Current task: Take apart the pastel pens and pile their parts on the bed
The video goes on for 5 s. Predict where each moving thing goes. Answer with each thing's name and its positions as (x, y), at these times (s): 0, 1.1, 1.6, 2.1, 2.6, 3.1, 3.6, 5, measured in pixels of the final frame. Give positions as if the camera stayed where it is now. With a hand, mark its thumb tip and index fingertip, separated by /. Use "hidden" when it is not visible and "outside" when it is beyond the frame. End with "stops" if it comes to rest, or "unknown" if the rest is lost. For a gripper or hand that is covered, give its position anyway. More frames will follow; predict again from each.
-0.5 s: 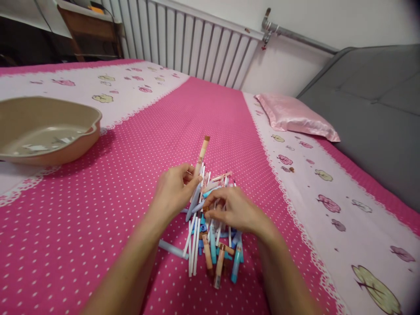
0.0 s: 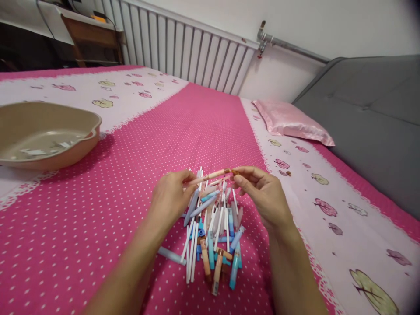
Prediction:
peach pen with brown end: (211, 176) (210, 180) (215, 163) (212, 153) (256, 159) (280, 188) (278, 189) (278, 192)
left hand: (195, 183)/(196, 184) (191, 183)/(193, 181) (209, 185)/(209, 188) (220, 180)/(215, 179) (199, 172)/(191, 167) (179, 165)/(171, 156) (181, 165)/(172, 155) unknown
right hand: (233, 178)/(232, 172) (230, 182)/(227, 173) (221, 186)/(224, 166) (204, 195)/(208, 189) (248, 177)/(250, 178) (282, 203)/(283, 204) (286, 205)/(285, 203) outside

